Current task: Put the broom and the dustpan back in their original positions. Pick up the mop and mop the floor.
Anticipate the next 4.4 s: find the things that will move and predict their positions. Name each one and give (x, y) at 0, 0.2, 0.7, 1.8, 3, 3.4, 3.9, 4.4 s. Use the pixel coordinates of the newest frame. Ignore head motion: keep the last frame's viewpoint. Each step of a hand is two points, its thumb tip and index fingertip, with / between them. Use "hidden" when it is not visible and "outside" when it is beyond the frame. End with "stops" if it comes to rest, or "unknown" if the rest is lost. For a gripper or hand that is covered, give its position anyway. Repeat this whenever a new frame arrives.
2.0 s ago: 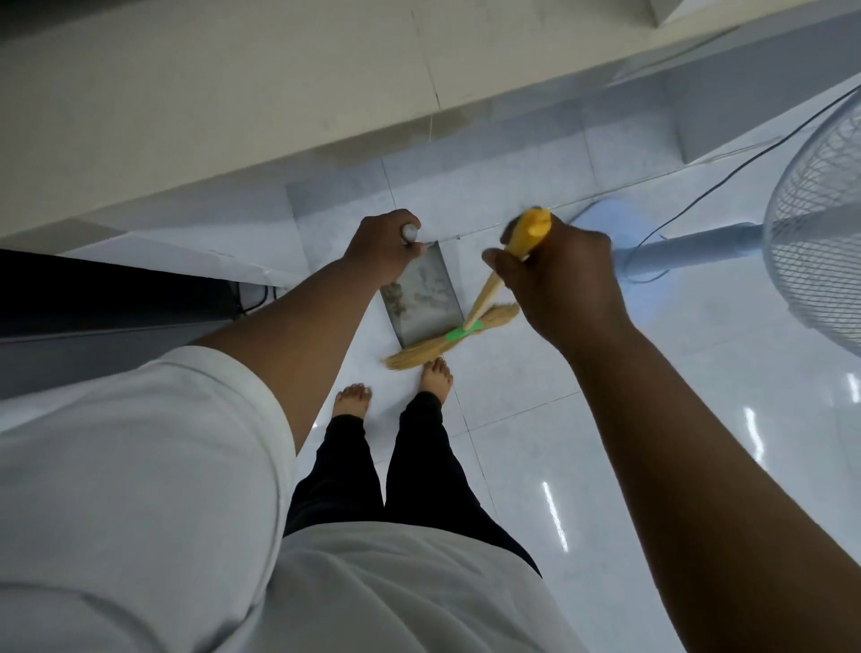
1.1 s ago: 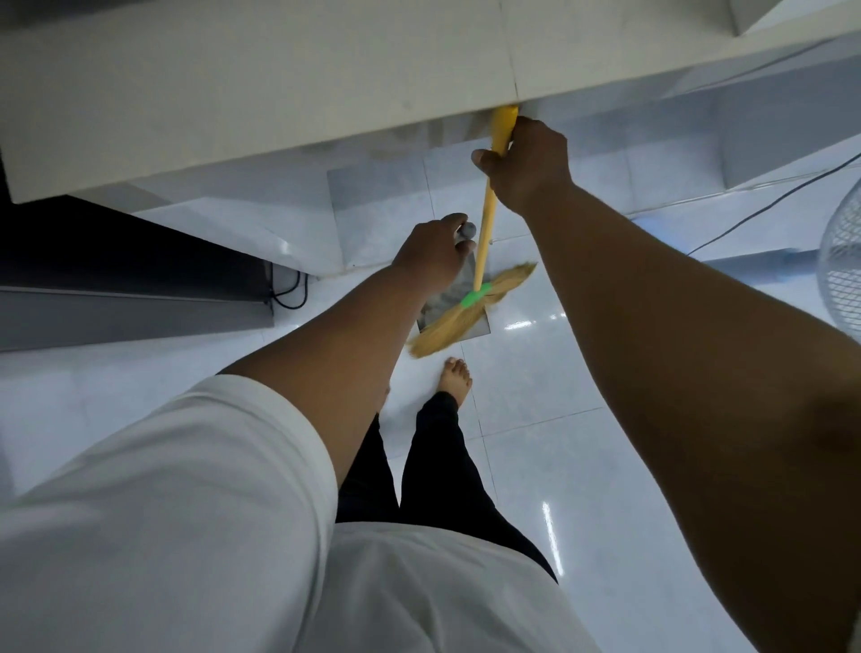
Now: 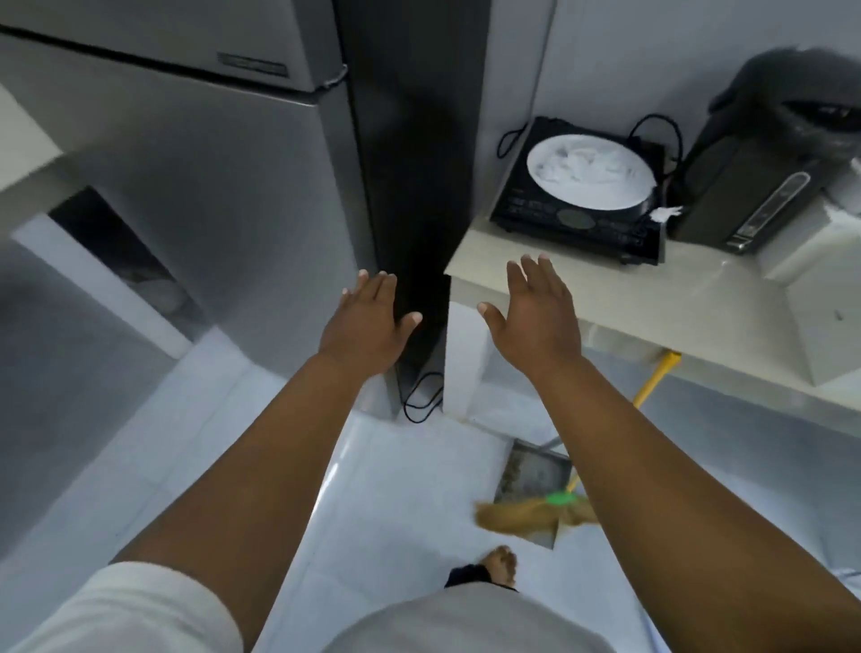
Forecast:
left hand: (414, 311)/(387, 274) (280, 358)/(245, 319) outside unknown
right hand: (485, 301)/(516, 263) (369, 323)/(401, 271) outside outside unknown

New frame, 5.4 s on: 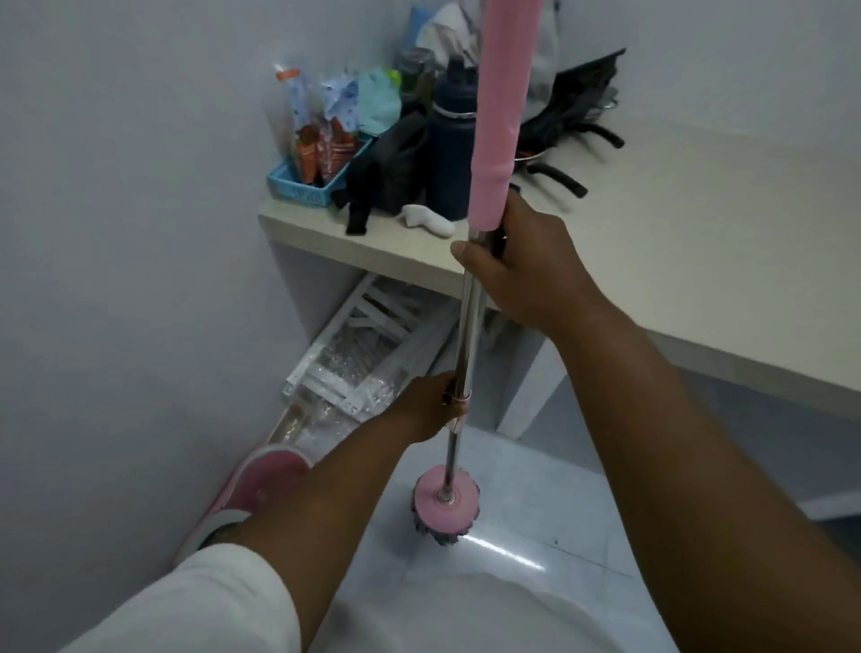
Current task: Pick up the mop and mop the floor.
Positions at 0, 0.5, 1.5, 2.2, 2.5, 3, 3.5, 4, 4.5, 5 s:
pink spin mop: (465, 370) (657, 414) (805, 561) (796, 563) (763, 559) (841, 589) (784, 625) (655, 620) (611, 622) (608, 625)
left hand: (467, 404)/(466, 399) (664, 438)/(663, 440) outside outside (853, 556)/(854, 553) outside (808, 618)/(818, 617) (638, 632)/(674, 651) (575, 630)/(597, 638) (568, 636)/(594, 646)
right hand: (453, 245)/(474, 233) (808, 303)/(838, 306) outside outside outside outside outside (674, 633)/outside (546, 597)/outside outside

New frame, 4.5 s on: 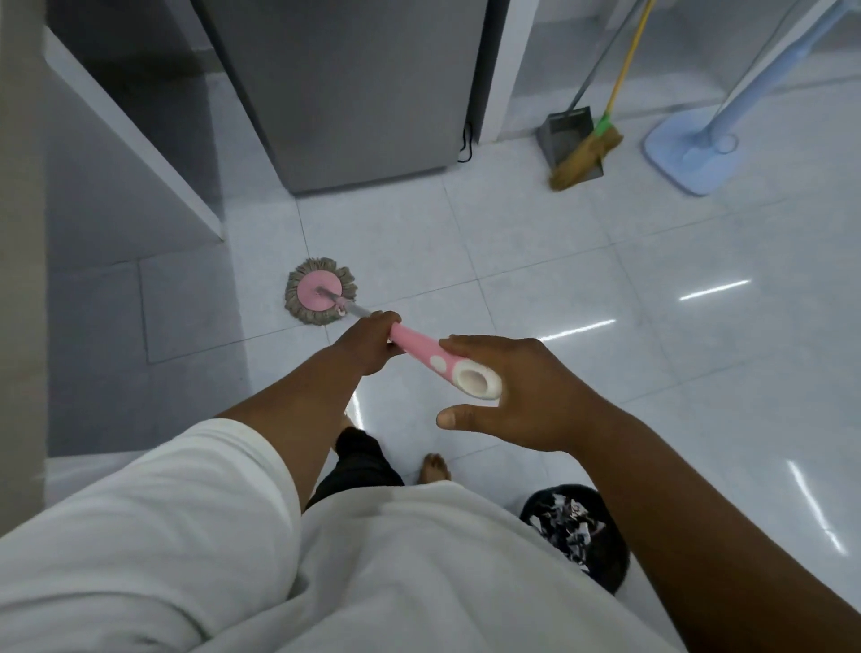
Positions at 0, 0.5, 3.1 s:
pink spin mop: (374, 319) (373, 318) outside
left hand: (403, 347)/(396, 329) (410, 350)/(402, 329) (156, 36)/(154, 32)
right hand: (438, 418)/(439, 351) (473, 385)/(447, 353) outside

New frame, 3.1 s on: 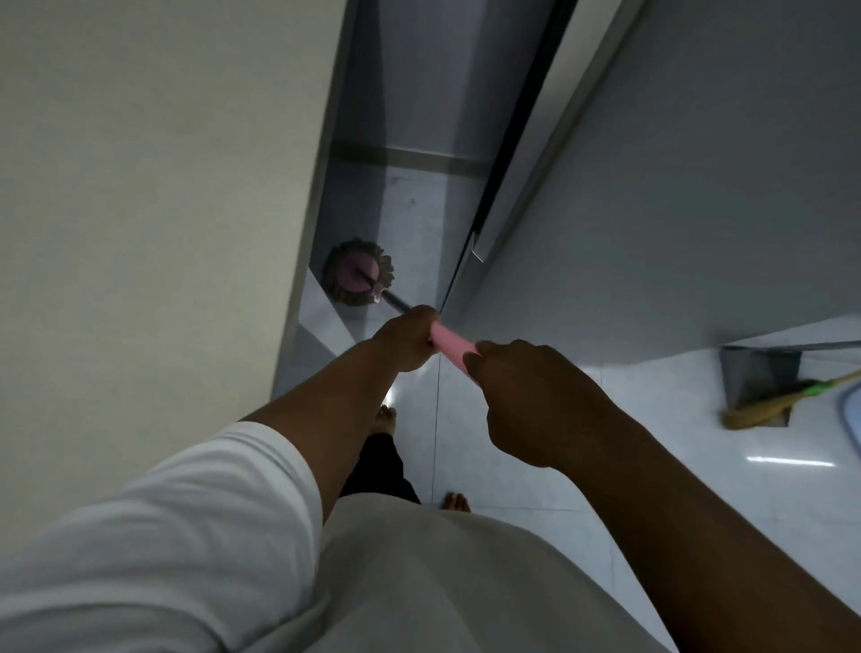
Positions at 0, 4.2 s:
pink spin mop: (405, 308) (379, 206)
left hand: (438, 345)/(430, 322) (408, 226)/(398, 220)
right hand: (492, 398)/(474, 373) (429, 268)/(420, 260)

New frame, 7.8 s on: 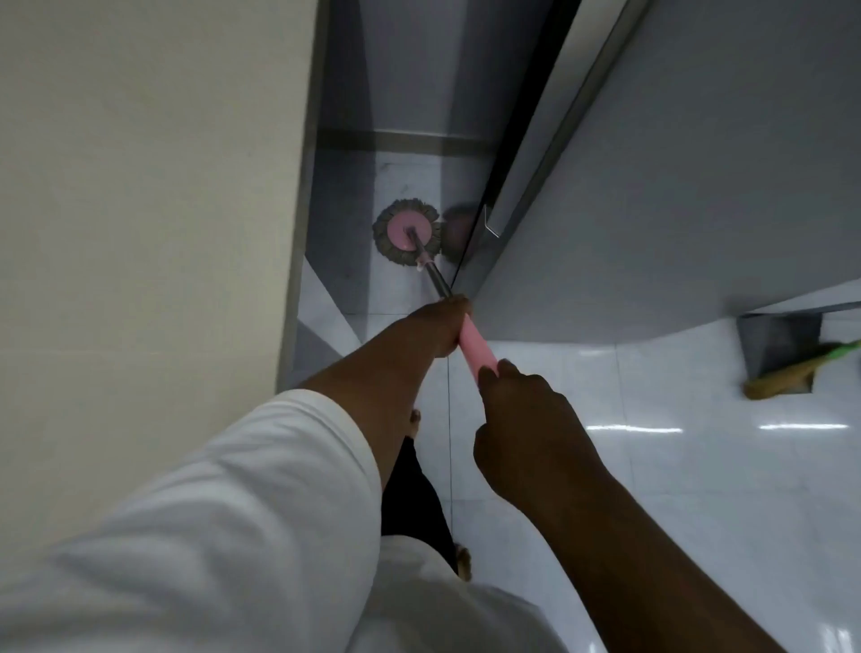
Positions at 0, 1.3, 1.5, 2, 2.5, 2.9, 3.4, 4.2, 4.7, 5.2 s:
pink spin mop: (443, 288) (472, 410) (511, 596) (469, 437) (459, 333) (541, 435) outside (423, 566) (347, 502) (590, 575)
left hand: (465, 314)/(469, 325) (501, 424)/(494, 423) unknown
right hand: (477, 408)/(477, 380) (560, 595)/(545, 565) outside (587, 635)/(569, 601) (520, 482)/(524, 432) (705, 611)/(663, 542) outside outside/(574, 625) (494, 555)/(463, 529) (838, 623)/(771, 600)

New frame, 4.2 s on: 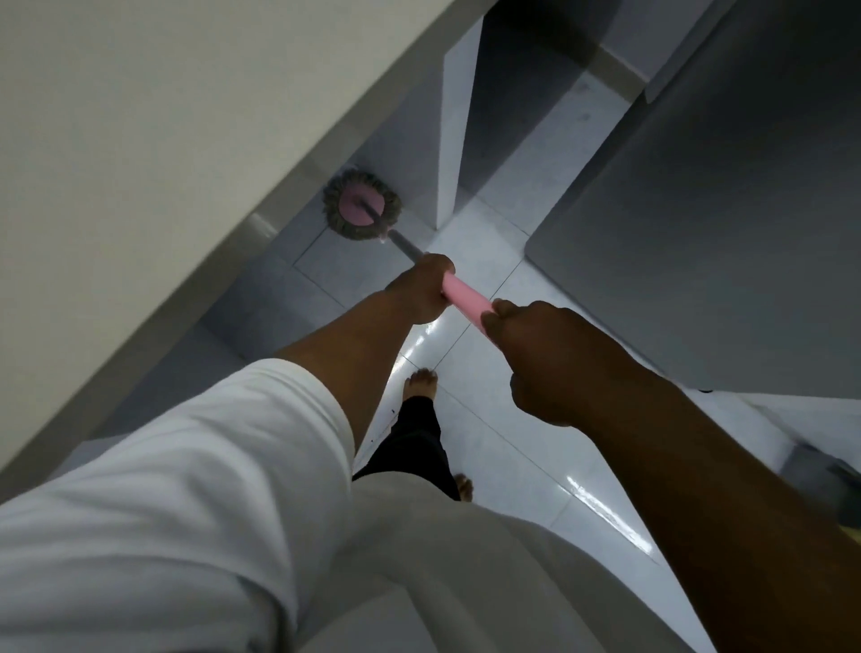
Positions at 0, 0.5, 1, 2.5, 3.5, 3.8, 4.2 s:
pink spin mop: (409, 249) (388, 188) (519, 348) (393, 254) (464, 374) (359, 291) (307, 252)
left hand: (447, 299)/(448, 276) (419, 234)/(413, 218) (549, 380)/(538, 350) (429, 283)/(421, 257) (505, 394)/(492, 356) (411, 306)/(407, 294) (351, 257)/(346, 266)
right hand: (508, 364)/(489, 324) (466, 263)/(456, 241) (691, 478)/(650, 434) (496, 331)/(477, 310) (628, 495)/(585, 449) (477, 375)/(451, 346) (388, 317)/(376, 294)

